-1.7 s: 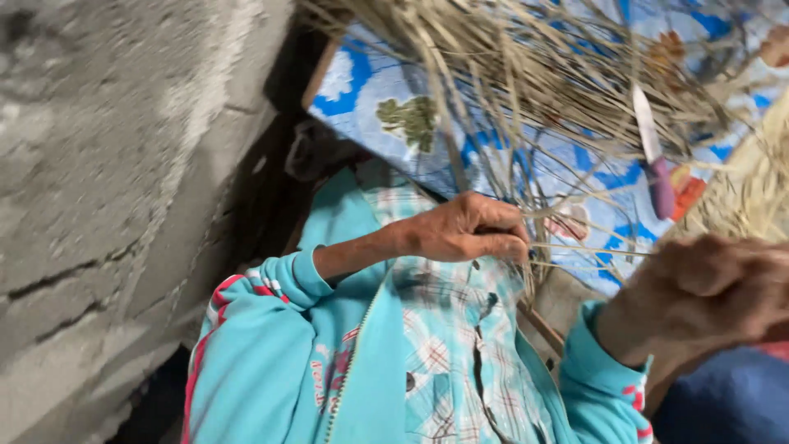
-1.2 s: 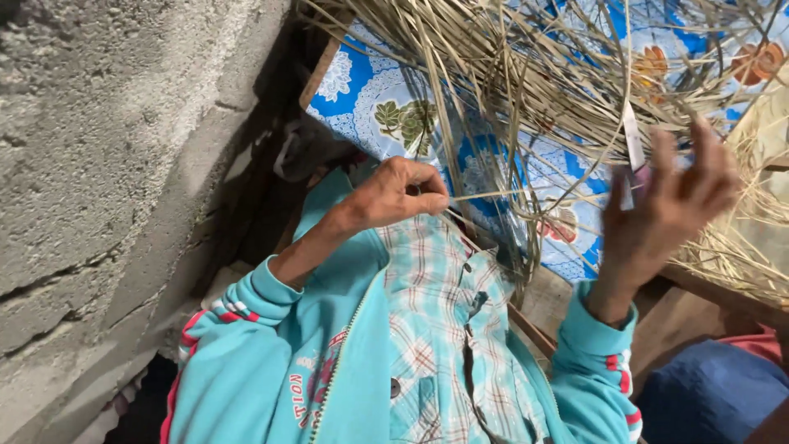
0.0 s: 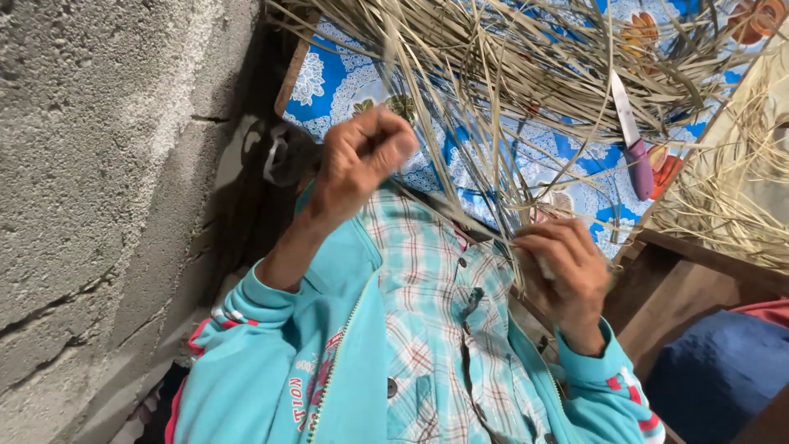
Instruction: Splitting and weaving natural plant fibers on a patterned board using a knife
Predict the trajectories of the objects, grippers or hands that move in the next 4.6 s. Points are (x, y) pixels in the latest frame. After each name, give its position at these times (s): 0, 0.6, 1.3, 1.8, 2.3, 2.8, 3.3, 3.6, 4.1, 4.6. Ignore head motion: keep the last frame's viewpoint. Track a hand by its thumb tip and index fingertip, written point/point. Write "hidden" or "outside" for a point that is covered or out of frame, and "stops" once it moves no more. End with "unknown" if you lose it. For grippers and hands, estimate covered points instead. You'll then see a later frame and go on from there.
thin dried fiber strip: (390, 62) (417, 219) (272, 153) (276, 132) (257, 130) (266, 105) (494, 231) (788, 293) hidden hidden
left hand: (411, 136)/(418, 146) (407, 231)/(413, 212) (282, 174)/(281, 176) (289, 153)/(281, 154) (284, 147)/(278, 149) (280, 154)/(292, 160) (471, 239)/(471, 239) (544, 214)/(535, 219) (628, 209)/(623, 212) (596, 187)/(592, 189)
right hand: (518, 245)/(512, 242) (413, 225)/(406, 225) (424, 196)/(412, 183) (425, 213)/(416, 206) (429, 215)/(419, 209) (433, 215)/(426, 205) (519, 227)/(513, 225) outside (667, 284)/(664, 276) (677, 152)/(671, 160)

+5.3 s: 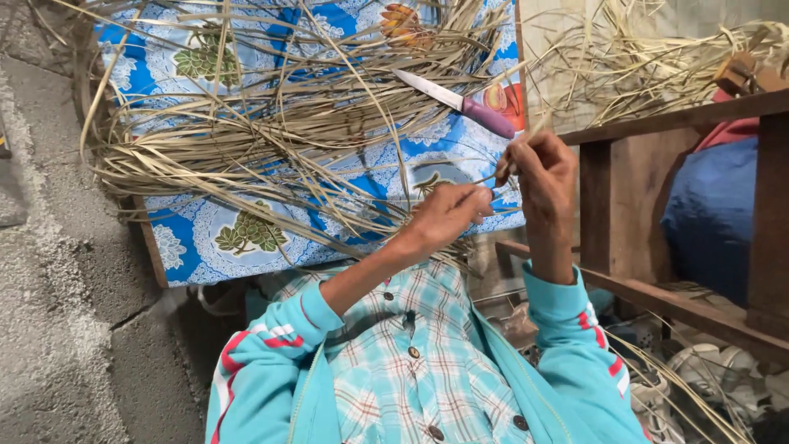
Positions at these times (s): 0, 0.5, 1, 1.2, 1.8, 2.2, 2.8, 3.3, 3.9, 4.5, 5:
thin dried fiber strip: (518, 154) (590, 176) (474, 130) hidden hidden hidden hidden hidden hidden hidden hidden
left hand: (488, 190)/(494, 199) (463, 166)/(476, 167) (401, 189)/(403, 196) (423, 227)/(398, 216) (407, 210)/(410, 214) (413, 229)/(410, 218) (402, 198)/(402, 197) (406, 204)/(404, 204) (408, 204)/(405, 211) (397, 208)/(391, 217) (423, 204)/(421, 195)
right hand: (510, 146)/(513, 158) (560, 190)/(555, 195) (498, 110)/(487, 111) (475, 141)/(471, 134) (412, 226)/(426, 207) (425, 216)/(425, 207) (415, 207)/(423, 209) (418, 211)/(419, 208) (413, 189)/(421, 198) (685, 61)/(655, 37) (457, 154)/(458, 156)

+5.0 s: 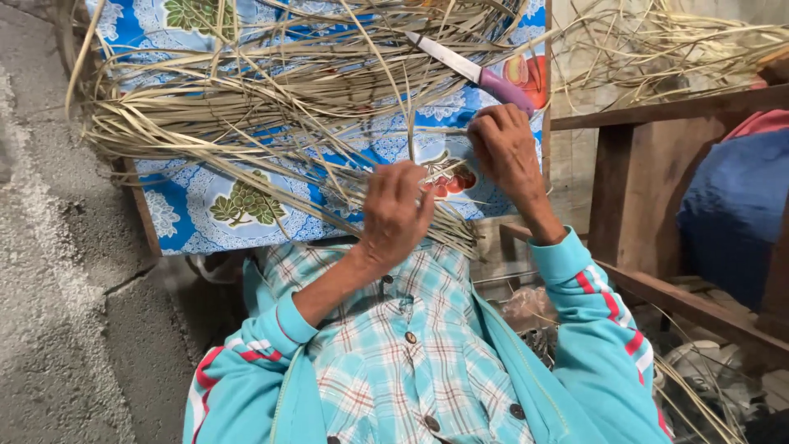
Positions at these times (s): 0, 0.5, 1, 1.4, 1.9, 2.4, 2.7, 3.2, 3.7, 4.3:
thin dried fiber strip: (450, 131) (504, 161) (465, 93) (464, 117) (536, 193) (521, 188) (509, 194) hidden hidden hidden
left hand: (431, 186)/(428, 176) (438, 134)/(449, 128) (460, 152)/(479, 149) (490, 198)/(488, 229) (451, 247)/(453, 256) (431, 259)/(437, 267) (432, 253)/(439, 256) (460, 210)/(460, 211) (413, 197)/(411, 200) (409, 201)/(400, 210)
right hand: (470, 132)/(471, 135) (552, 176)/(547, 188) (548, 164)/(513, 168) (487, 187)/(481, 189) (661, 88)/(644, 92) (630, 91)/(610, 94) (620, 91)/(600, 95) (623, 180)/(625, 196) (428, 196)/(430, 195) (426, 185)/(431, 186)

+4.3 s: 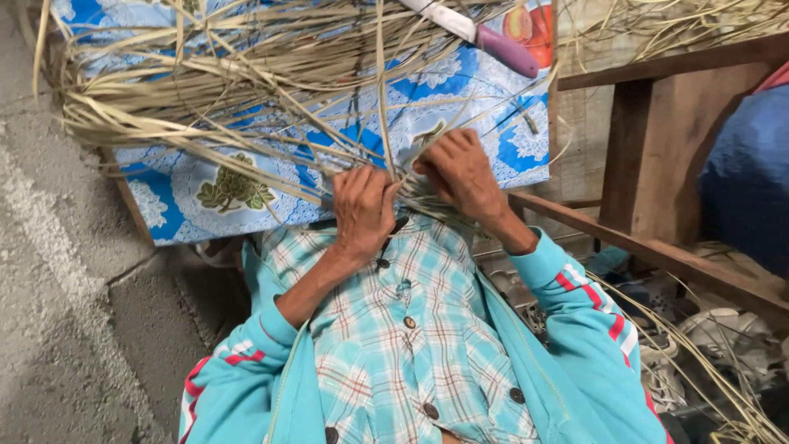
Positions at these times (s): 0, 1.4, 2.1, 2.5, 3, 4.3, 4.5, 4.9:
left hand: (398, 182)/(390, 192) (387, 183)/(389, 177) (387, 171)/(387, 177) (394, 175)/(391, 180) (396, 175)/(394, 181) (397, 176)/(394, 186) (401, 177)/(395, 188) (408, 179)/(399, 183)
right hand: (417, 164)/(423, 164) (394, 183)/(399, 178) (400, 198)/(406, 194) (407, 185)/(410, 185) (402, 185)/(406, 189) (415, 194)/(421, 191) (416, 188)/(420, 186) (410, 182)/(415, 179)

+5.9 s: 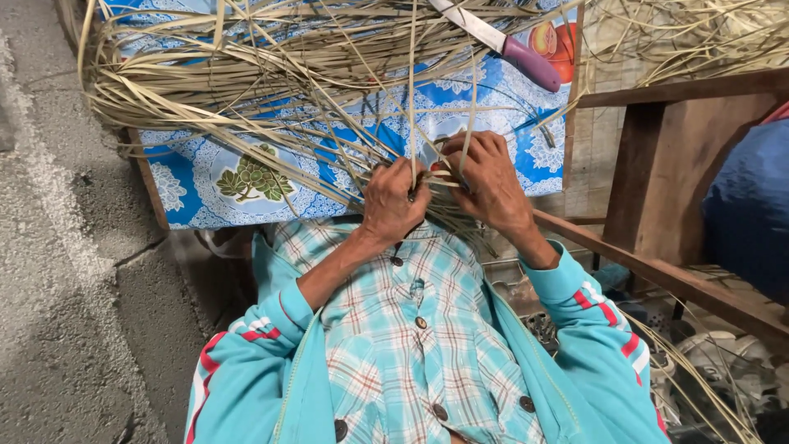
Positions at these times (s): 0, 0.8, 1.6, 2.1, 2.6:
small bunch of dried fiber strips: (440, 176) (504, 184) (472, 178) (463, 172) (406, 110)
left hand: (423, 182)/(425, 179) (422, 180)/(424, 181) (435, 180)/(425, 178) (432, 182)/(431, 176) (411, 129)/(412, 132)
right hand: (444, 179)/(442, 172) (594, 186)/(598, 187) (451, 240)/(461, 216) (432, 203)/(433, 186) (425, 197)/(426, 202)

